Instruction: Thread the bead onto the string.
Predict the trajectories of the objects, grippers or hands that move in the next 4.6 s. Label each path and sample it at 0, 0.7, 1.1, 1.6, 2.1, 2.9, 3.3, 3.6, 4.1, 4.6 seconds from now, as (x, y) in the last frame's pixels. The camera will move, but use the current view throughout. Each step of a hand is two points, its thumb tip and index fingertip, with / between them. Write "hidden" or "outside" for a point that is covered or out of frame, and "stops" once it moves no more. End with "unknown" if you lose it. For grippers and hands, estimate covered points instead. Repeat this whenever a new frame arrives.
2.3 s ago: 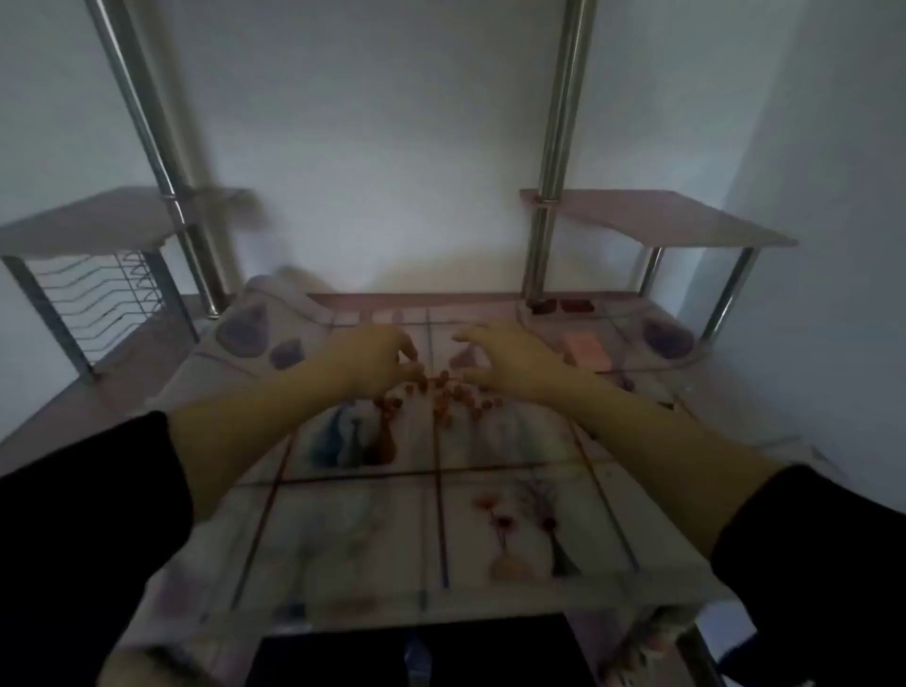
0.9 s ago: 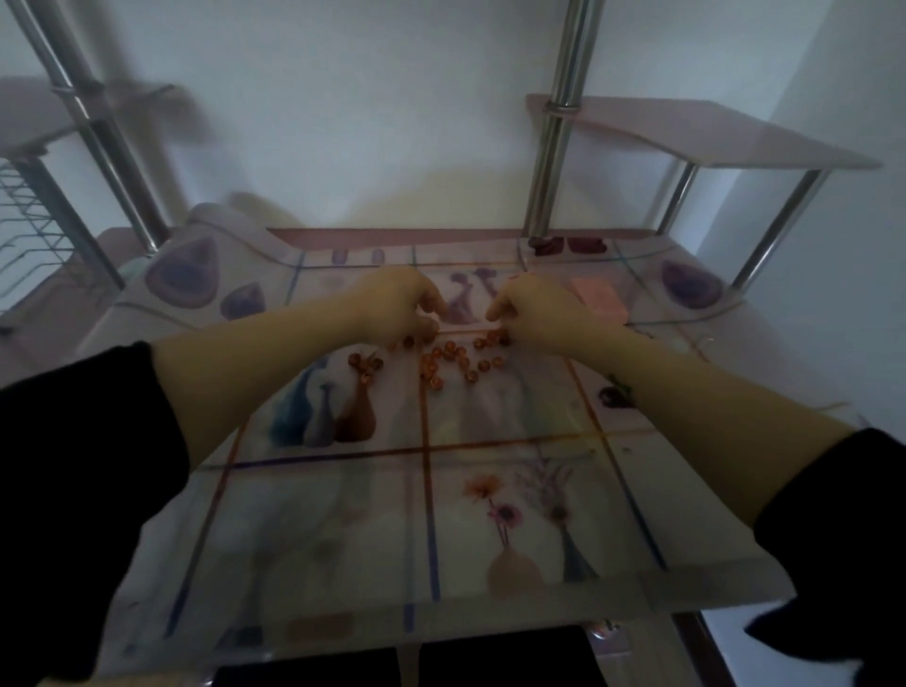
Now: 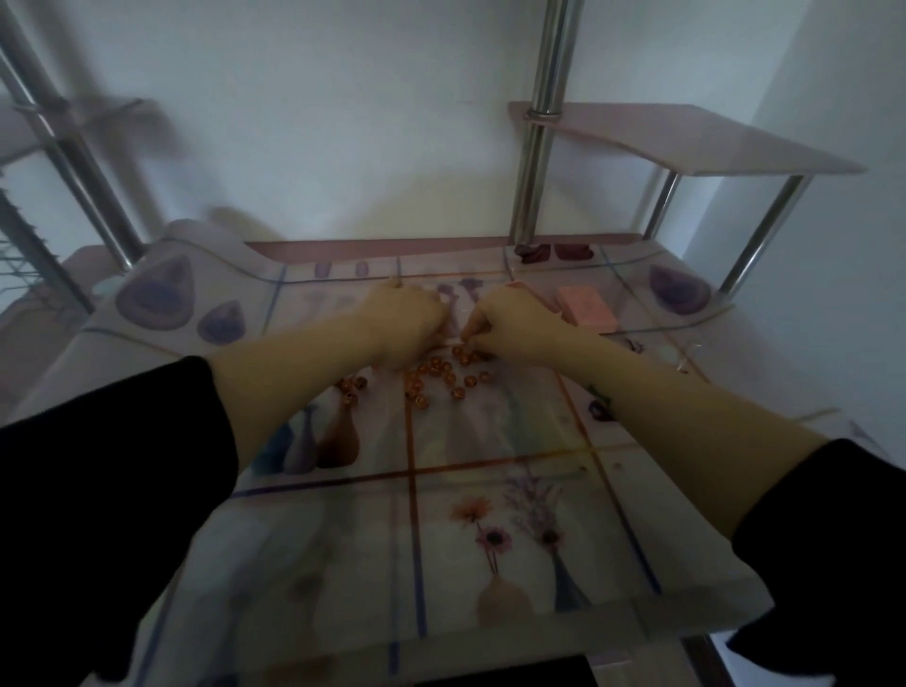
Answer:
thin clear string: hidden (459, 328) (447, 284) (436, 281) (434, 281) (432, 320) (430, 325) (426, 316) (409, 308) (405, 309)
amber bead: hidden hidden hidden hidden hidden hidden (418, 339) (402, 317) (385, 312) (385, 312)
left hand: (441, 325)/(437, 322) (446, 338)/(450, 344) (445, 289)/(446, 292) (435, 279)/(433, 281) (433, 273)/(431, 277) (420, 348)/(420, 345) (423, 342)/(424, 337) (398, 315)/(410, 306) (381, 310)/(393, 310) (385, 312)/(395, 314)
right hand: (469, 333)/(463, 335) (477, 334)/(472, 344) (449, 310)/(432, 293) (439, 303)/(427, 286) (439, 290)/(431, 286) (433, 328)/(435, 333) (440, 327)/(434, 327) (433, 324)/(427, 322) (415, 300)/(415, 307) (411, 302)/(411, 306)

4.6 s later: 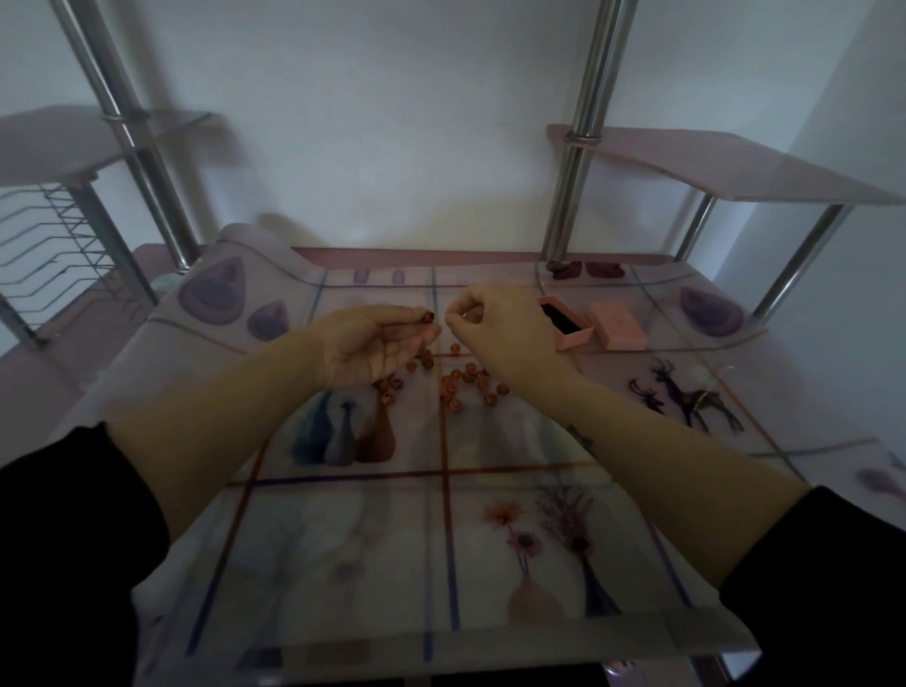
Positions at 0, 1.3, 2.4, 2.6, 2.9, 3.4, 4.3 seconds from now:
thin clear string: (444, 316) (442, 323) (444, 299) (451, 311) (470, 289) (461, 278) (469, 289)
amber bead: (428, 317) (435, 323) (475, 319) (480, 328) (482, 322) (483, 336) (483, 336)
left hand: (424, 318)/(434, 321) (431, 321)/(439, 327) (409, 275)/(414, 288) (422, 297)/(422, 310) (458, 275)/(449, 283) (451, 258)/(455, 264) (462, 347)/(460, 342)
right hand: (450, 310)/(450, 314) (437, 329)/(439, 302) (474, 316)/(473, 313) (479, 328)/(475, 325) (492, 317)/(479, 315) (469, 275)/(468, 285) (485, 280)/(481, 265)

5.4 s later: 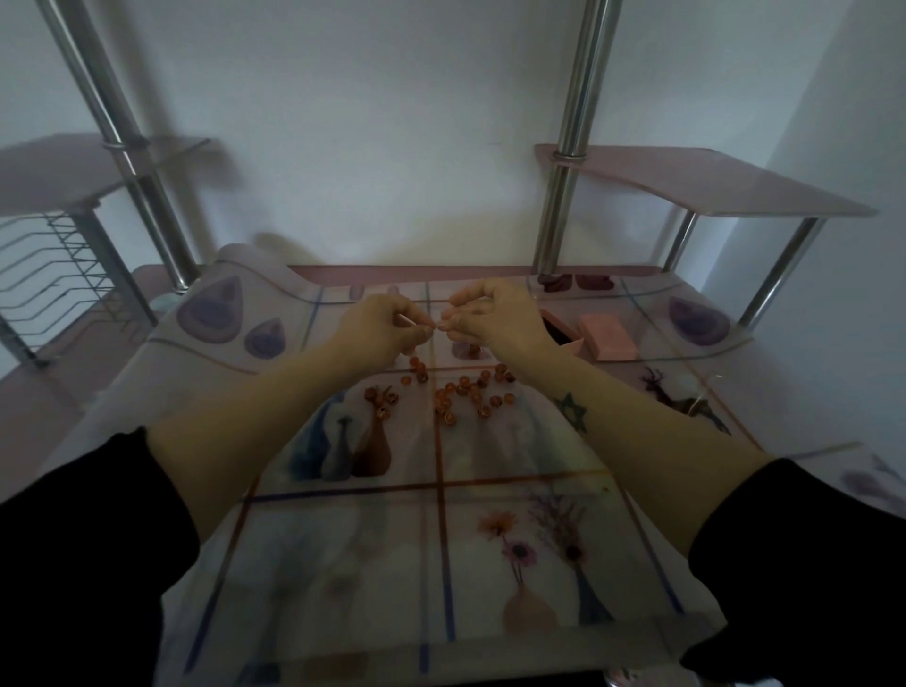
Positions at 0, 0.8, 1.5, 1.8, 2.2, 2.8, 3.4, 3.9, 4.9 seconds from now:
amber bead: (428, 330) (429, 316) (424, 310) (425, 309) (427, 309) (426, 309) (430, 312) stops
left hand: (431, 324)/(429, 328) (421, 317)/(432, 316) (420, 312)/(433, 311) (425, 305)/(433, 310) (424, 307)/(438, 308) (424, 308)/(434, 302) (428, 319)/(439, 308) (426, 319)/(435, 309) (426, 326)/(433, 309)
right hand: (450, 320)/(456, 306) (449, 314)/(451, 319) (442, 308)/(444, 311) (442, 308)/(444, 311) (442, 304)/(443, 311) (439, 303)/(442, 308) (441, 306)/(444, 310) (442, 309)/(445, 312) (439, 315)/(444, 318)

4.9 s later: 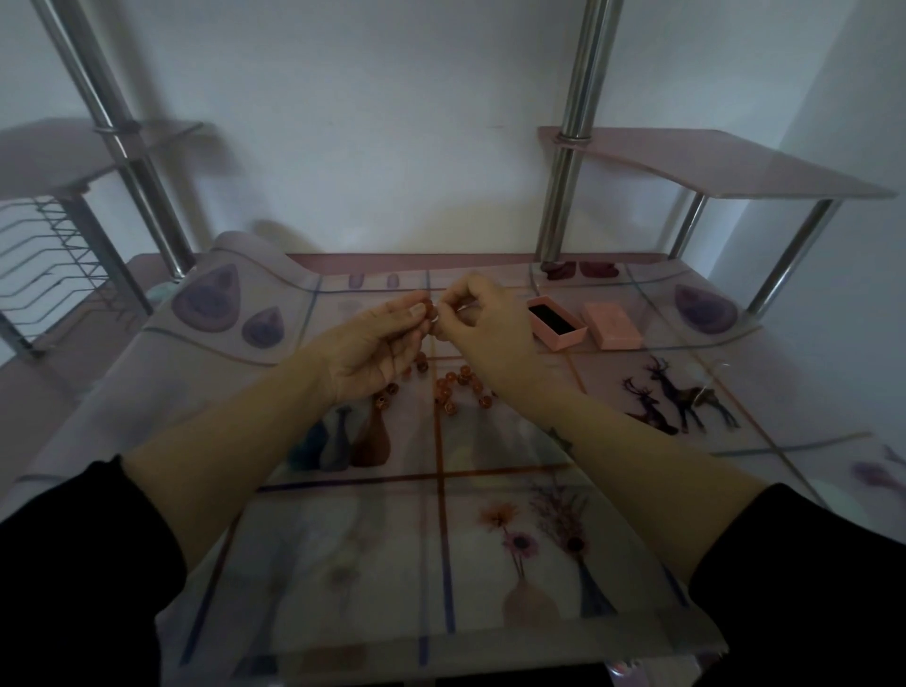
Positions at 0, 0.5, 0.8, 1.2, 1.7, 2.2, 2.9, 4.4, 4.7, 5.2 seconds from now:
thin clear string: (436, 306) (435, 307) (435, 307) (434, 308) (434, 306) (435, 309) (435, 309) (433, 313) (426, 317) (412, 311)
amber bead: (429, 306) (428, 307) (429, 308) (428, 310) (427, 306) (428, 308) (429, 309) (432, 312) (431, 314) (450, 327)
left hand: (425, 314)/(432, 297) (426, 315)/(438, 300) (426, 317)/(440, 302) (426, 316)/(440, 302) (424, 312)/(441, 302) (424, 315)/(435, 300) (426, 317)/(437, 302) (426, 316)/(437, 314) (421, 316)/(435, 318) (417, 278)/(421, 284)
right hand: (438, 303)/(444, 306) (438, 307)/(444, 309) (438, 306)/(444, 310) (437, 307)/(441, 309) (439, 305)/(441, 307) (440, 308)/(444, 311) (440, 310)/(440, 309) (433, 316)/(428, 295) (435, 316)/(430, 301) (451, 328)/(448, 322)

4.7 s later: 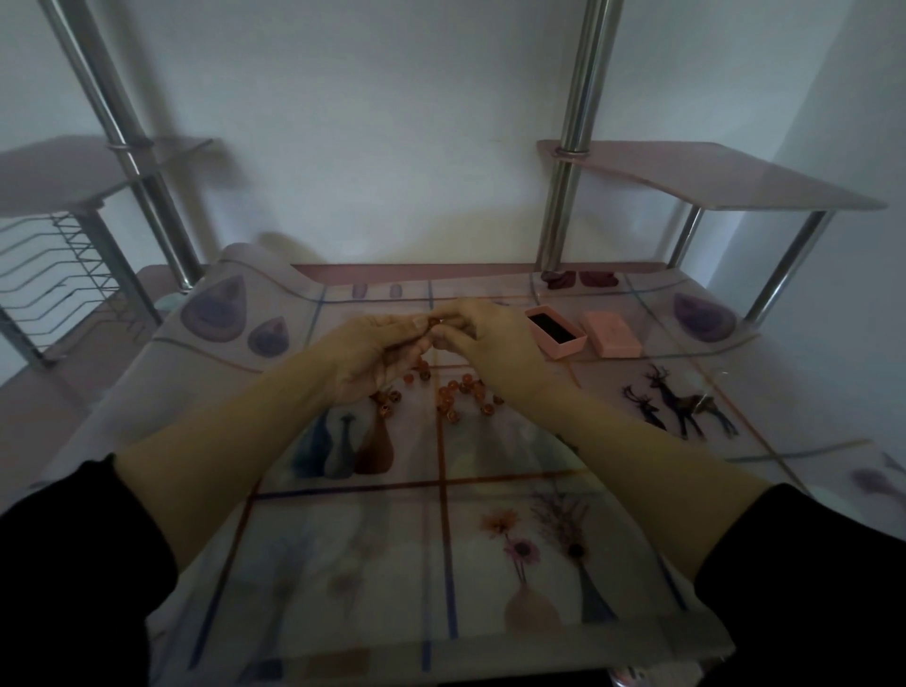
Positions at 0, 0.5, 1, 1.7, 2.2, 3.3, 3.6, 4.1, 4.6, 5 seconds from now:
thin clear string: (429, 326) (415, 320) (429, 287) (432, 307) (435, 314) (443, 334) (444, 330) stops
amber bead: (433, 323) (452, 336) (471, 313) hidden hidden hidden hidden hidden hidden hidden
dark amber bead: hidden hidden hidden hidden hidden (428, 370) (428, 341) (422, 324) stops
left hand: (424, 326)/(438, 327) (419, 289)/(423, 294) (433, 263)/(441, 266) (422, 304)/(417, 318) (427, 359)/(429, 356) (426, 371)/(433, 366) (424, 343)/(432, 334) (421, 321)/(429, 323) (424, 324)/(430, 328) (424, 326)/(430, 331)
right hand: (438, 325)/(433, 311) (453, 337)/(450, 331) (468, 298)/(449, 294) (438, 308)/(444, 313) (436, 304)/(442, 315) (443, 331)/(447, 338) (446, 326)/(450, 330) (447, 320)/(451, 325) stops

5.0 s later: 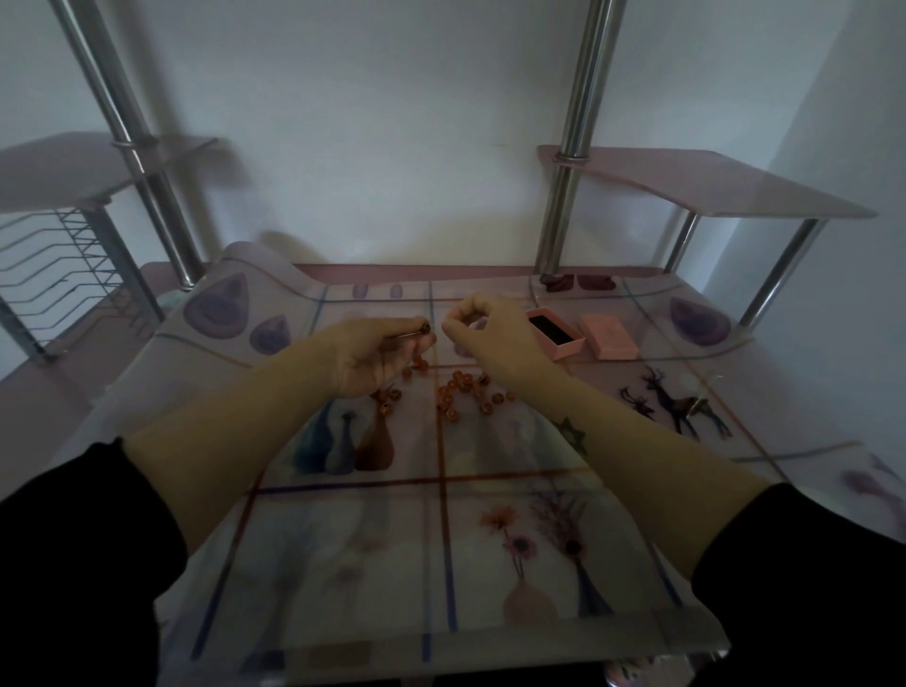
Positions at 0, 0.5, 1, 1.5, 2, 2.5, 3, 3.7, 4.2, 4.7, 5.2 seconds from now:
thin clear string: (440, 326) (438, 329) (432, 331) (412, 301) (431, 286) (429, 310) (435, 342) (435, 337) (434, 333) (432, 327) (433, 322)
dark amber bead: (425, 327) (427, 330) (432, 330) (444, 331) (435, 365) stops
amber bead: hidden hidden hidden (406, 374) (406, 374) (406, 374) (407, 372) (420, 344) (418, 323) stops
left hand: (425, 326)/(430, 331) (427, 326)/(432, 331) (429, 326)/(435, 329) (413, 267)/(415, 274) (423, 247)/(421, 256) (423, 302)/(416, 309) (414, 362)/(409, 356) (417, 348)/(425, 342) (417, 327)/(427, 328) stops
right hand: (447, 319)/(449, 324) (444, 323)/(446, 325) (439, 328)/(439, 325) (448, 329)/(443, 324) (466, 315)/(444, 307) (431, 312)/(431, 317) (437, 338)/(438, 343) (440, 330)/(442, 337) (438, 328)/(442, 332) stops

